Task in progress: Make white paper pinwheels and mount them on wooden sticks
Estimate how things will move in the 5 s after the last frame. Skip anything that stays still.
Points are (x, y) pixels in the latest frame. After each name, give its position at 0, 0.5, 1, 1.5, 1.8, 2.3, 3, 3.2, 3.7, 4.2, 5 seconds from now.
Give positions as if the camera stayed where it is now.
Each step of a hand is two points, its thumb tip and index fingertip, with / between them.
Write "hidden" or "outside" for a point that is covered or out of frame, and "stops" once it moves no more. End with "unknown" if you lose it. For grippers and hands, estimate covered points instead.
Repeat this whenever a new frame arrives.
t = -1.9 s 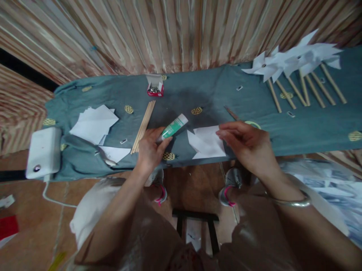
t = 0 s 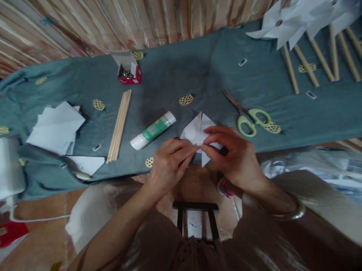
right hand: (205, 146)/(203, 147) (208, 144)/(205, 147) (209, 145)/(204, 148) (212, 147)/(196, 146) (207, 148)/(193, 148) (216, 133)/(211, 121) (220, 141)/(209, 135) (219, 142)/(210, 135) (217, 142)/(206, 136) stops

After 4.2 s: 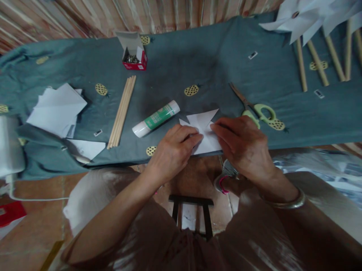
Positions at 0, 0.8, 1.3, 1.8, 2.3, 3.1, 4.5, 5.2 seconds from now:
right hand: (219, 135)/(208, 129) (219, 136)/(210, 130) (220, 138)/(203, 131) (213, 141)/(199, 136) (212, 144)/(199, 134) (216, 142)/(198, 135) (212, 141)/(200, 137) (230, 127)/(220, 114)

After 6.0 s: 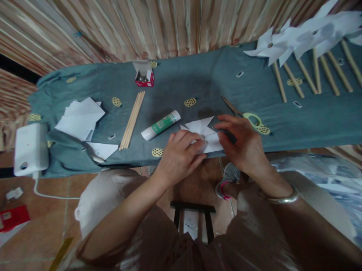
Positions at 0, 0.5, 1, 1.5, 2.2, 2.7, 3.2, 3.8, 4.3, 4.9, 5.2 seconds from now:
left hand: (205, 154)/(205, 144) (202, 152)/(201, 151) (198, 153)/(197, 152) (198, 153)/(198, 151) (200, 155)/(205, 149) stops
right hand: (221, 134)/(213, 130) (226, 141)/(215, 137) (226, 151)/(217, 150) (217, 150)/(213, 151) (207, 141)/(205, 143) (207, 140)/(205, 136) (211, 139)/(202, 139) (210, 145)/(207, 147) stops

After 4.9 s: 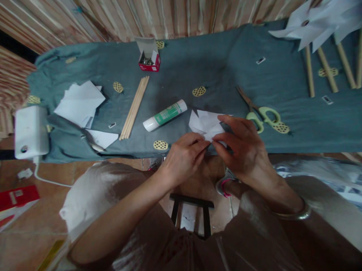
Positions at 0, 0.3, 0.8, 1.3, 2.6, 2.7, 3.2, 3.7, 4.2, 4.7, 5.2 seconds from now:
white paper pinwheel head: (206, 128) (206, 128) (207, 129) (206, 127) (208, 132) (211, 125) (216, 110) (223, 111) (216, 121) (202, 122) (205, 123)
left hand: (205, 150)/(211, 144) (204, 149)/(212, 144) (205, 150)/(212, 145) (204, 149)/(210, 145) (198, 144)/(206, 137) (195, 141)/(198, 123) (202, 124)/(186, 105) (213, 132)/(211, 119) (206, 134)/(207, 129) (196, 118)/(200, 126) (203, 119)/(206, 131)
right hand: (216, 142)/(213, 142) (216, 142)/(212, 140) (216, 142)/(201, 133) (212, 142)/(197, 131) (220, 118)/(217, 110) (225, 114)/(224, 106) (243, 107)/(243, 101) (248, 110)/(248, 103) (240, 115)/(241, 108) (235, 130)/(236, 121) (211, 143)/(210, 145)

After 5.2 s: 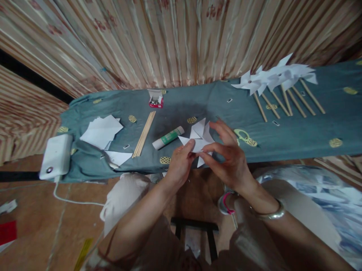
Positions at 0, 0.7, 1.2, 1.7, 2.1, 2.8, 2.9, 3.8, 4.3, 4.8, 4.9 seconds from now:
white paper pinwheel head: (199, 141) (201, 142) (199, 143) (203, 145) (203, 146) (203, 150) (204, 151) (205, 156) (204, 157) (201, 157) (199, 153)
left hand: (197, 139)/(200, 146) (201, 143)/(203, 148) (204, 144)/(202, 149) (206, 147)/(202, 150) (204, 148)/(202, 151) (206, 152)/(203, 153) (206, 152)/(202, 154) (207, 158)/(204, 160) (207, 159)/(204, 161) (203, 159)/(199, 160) (200, 155)/(198, 156)
right hand: (203, 153)/(203, 155) (204, 147)/(204, 149) (213, 140)/(215, 133) (214, 139)/(217, 134) (219, 137)/(219, 139) (211, 148)/(212, 149) (211, 150)/(212, 151) (211, 159)/(212, 155) (212, 160)/(212, 161) (212, 161)/(209, 160) (210, 158)/(208, 151)

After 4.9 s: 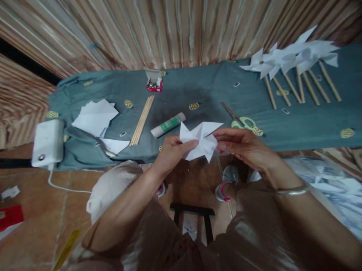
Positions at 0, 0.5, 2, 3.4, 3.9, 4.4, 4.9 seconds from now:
white paper pinwheel head: (201, 141) (200, 136) (194, 138) (204, 143) (204, 142) (209, 139) (210, 143)
left hand: (203, 142)/(199, 144) (203, 136)/(197, 145) (199, 138)/(197, 139) (206, 146)/(203, 148) (207, 145)/(204, 146) (212, 143)/(207, 143) (214, 145)/(208, 146)
right hand: (214, 145)/(211, 139) (211, 135)/(207, 133) (205, 140)/(195, 136) (203, 145)/(205, 127) (204, 144)/(204, 129) (210, 144)/(207, 131) (210, 145)/(208, 137)

